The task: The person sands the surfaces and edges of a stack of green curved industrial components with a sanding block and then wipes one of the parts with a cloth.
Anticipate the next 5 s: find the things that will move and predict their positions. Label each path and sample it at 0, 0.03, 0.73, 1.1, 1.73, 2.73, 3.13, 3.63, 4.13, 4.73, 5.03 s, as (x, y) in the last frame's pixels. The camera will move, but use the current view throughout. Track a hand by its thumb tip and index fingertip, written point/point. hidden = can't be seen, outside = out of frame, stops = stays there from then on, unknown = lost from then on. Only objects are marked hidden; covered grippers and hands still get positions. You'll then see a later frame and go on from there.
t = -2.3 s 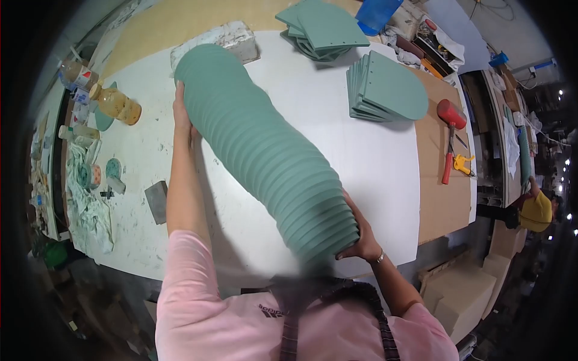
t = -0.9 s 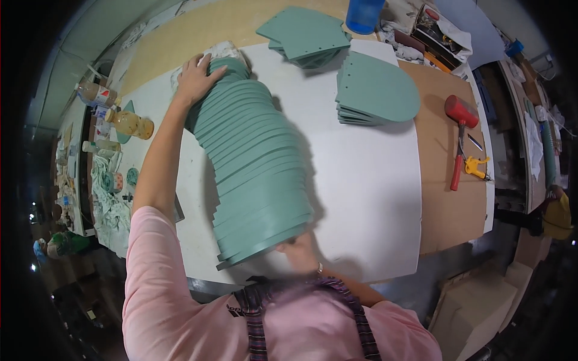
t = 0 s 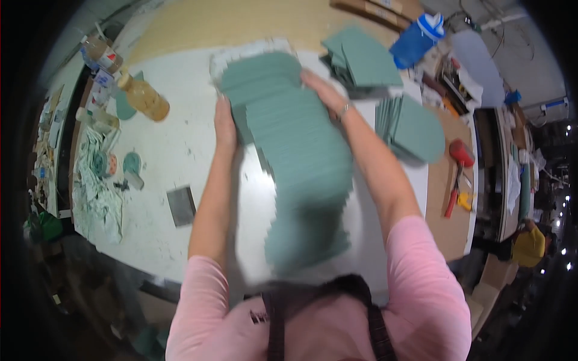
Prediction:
long stack of green curved panels: (296, 158) (300, 155) (288, 161) (291, 166) (287, 179) (285, 190) (284, 186) (287, 197) (291, 204) (287, 198) (283, 191)
left hand: (224, 95)/(233, 88) (225, 94)/(234, 87) (209, 114)/(222, 105) (217, 138)/(236, 131) (234, 220)/(233, 193) (245, 202)/(261, 194) (247, 188)/(261, 181) (250, 217)/(253, 201) (297, 270)/(266, 239) (251, 225)/(254, 207) (257, 216)/(258, 198)
right hand: (306, 71)/(305, 69) (305, 70)/(302, 68) (299, 85)/(295, 83) (328, 128)/(316, 123) (353, 189)/(344, 166) (316, 198)/(325, 170) (303, 168)/(316, 145) (325, 201)/(331, 169) (319, 269)/(338, 213) (305, 247)/(332, 196) (299, 240)/(325, 193)

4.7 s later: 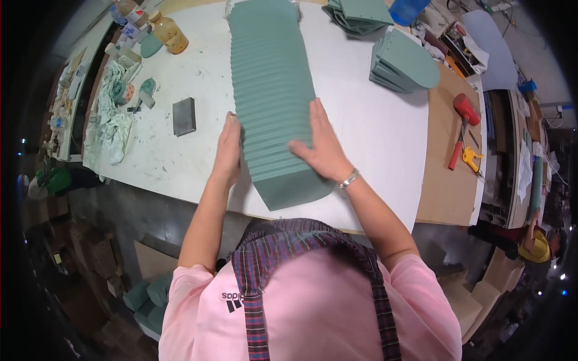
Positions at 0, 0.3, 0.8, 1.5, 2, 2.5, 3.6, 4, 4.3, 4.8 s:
dark grey sanding block: (184, 116) (184, 116) (189, 110) (248, 100) (240, 104) (306, 121) (231, 85) (287, 157) (269, 153) (192, 141)
left hand: (237, 116)/(247, 111) (245, 113)/(251, 105) (200, 114)/(180, 103) (263, 132)/(273, 104) (236, 120)/(234, 96) (279, 123)/(289, 96) (242, 106)/(249, 78) (250, 155)/(258, 129) (252, 171)/(258, 145) (209, 154)/(201, 130)
right hand: (288, 147)/(319, 102) (284, 142)/(313, 98) (301, 176)/(332, 123) (298, 180)/(326, 128) stops

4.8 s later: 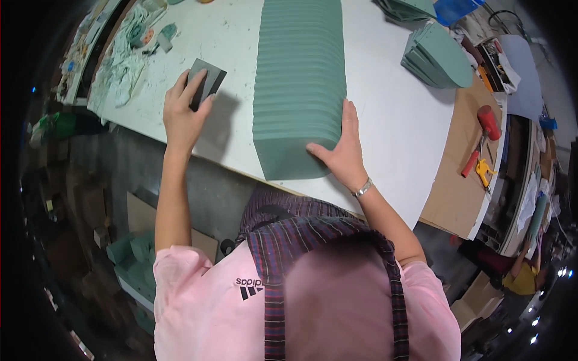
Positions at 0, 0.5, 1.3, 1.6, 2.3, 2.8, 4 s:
long stack of green curved panels: (301, 68) (303, 55) (300, 41) (301, 40) (300, 37) (306, 39) (306, 60)
dark grey sanding block: (204, 84) (283, 87) outside outside outside outside (220, 61)
left hand: (219, 102)/(216, 74) (261, 87)/(283, 63) outside outside outside outside (229, 69)/(228, 53)
right hand: (307, 145)/(349, 99) (315, 122)/(340, 91) (315, 129)/(334, 95) (312, 136)/(334, 100) (316, 137)/(334, 99) (321, 136)/(337, 98) (326, 128)/(342, 93)

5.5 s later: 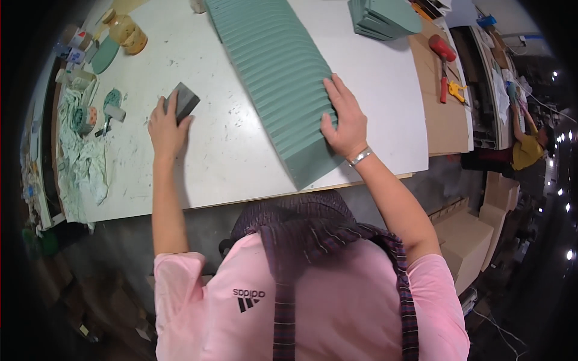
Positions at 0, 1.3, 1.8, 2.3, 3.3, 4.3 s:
long stack of green curved panels: (275, 72) (272, 73) (269, 74) (269, 73) (270, 70) (282, 32)
dark grey sanding block: (182, 103) (279, 102) (205, 78) (225, 61) (224, 124) (224, 124)
left hand: (188, 113)/(178, 90) (274, 119)/(280, 94) (216, 102)/(217, 75) (223, 81)/(227, 56) (235, 52)/(229, 61) (133, 103)/(129, 107)
right hand: (327, 115)/(330, 80) (321, 151)/(337, 89) (320, 157)/(338, 92) unknown

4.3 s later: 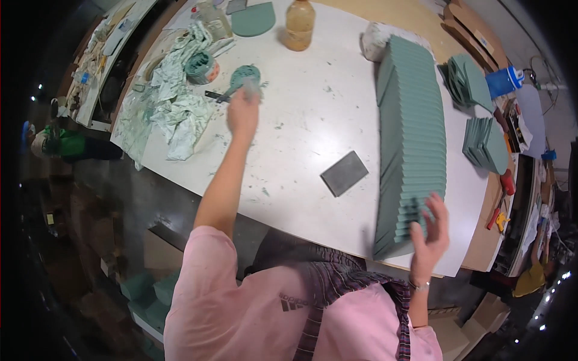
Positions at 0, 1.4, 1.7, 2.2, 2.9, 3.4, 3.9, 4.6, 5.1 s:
translucent plastic putty scraper: (251, 88) (221, 73) (213, 64) (217, 61) (209, 57) (203, 56) (198, 55) (202, 56) (191, 60)
putty-coated metal blade: hidden (191, 70) (203, 65) (198, 69) (203, 69) (193, 73) (191, 69) (200, 76) (193, 68)
left hand: (260, 95)/(251, 94) (183, 71)/(182, 71) (197, 71)/(196, 71) (192, 70)/(192, 70) (196, 72)/(194, 73) (180, 77)/(181, 79) (179, 72)/(180, 73) (187, 77)/(186, 79) (179, 74)/(181, 76)
right hand: (411, 223)/(428, 198) (263, 96)/(264, 91) (247, 82)/(247, 78) (245, 78)/(243, 74) (235, 66)/(234, 67) (229, 60)/(226, 66) (226, 60)/(220, 66) (230, 61)/(227, 65) (221, 63)/(213, 68)

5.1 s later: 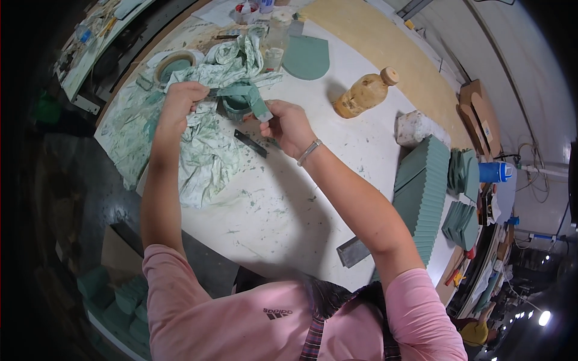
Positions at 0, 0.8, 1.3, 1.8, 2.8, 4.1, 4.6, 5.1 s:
translucent plastic putty scraper: (259, 106) (259, 103) (257, 102) (253, 105) (262, 103) (264, 113) (277, 120) (294, 167)
putty-coated metal blade: (229, 91) (234, 100) (231, 99) (231, 99) (237, 111) (239, 98) (240, 97) (246, 102)
left hand: (210, 92)/(211, 95) (217, 112)/(218, 115) (216, 115)/(219, 118) (222, 116)/(225, 120) (224, 131)/(223, 135) (228, 109)/(229, 114) (226, 116)/(222, 113) (286, 173)/(296, 157)
right hand: (271, 104)/(258, 106) (268, 102)/(256, 105) (265, 100)/(258, 104) (264, 101)/(256, 106) (272, 102)/(262, 105) (273, 113)/(263, 116) (290, 121)/(277, 124) (305, 170)/(294, 176)

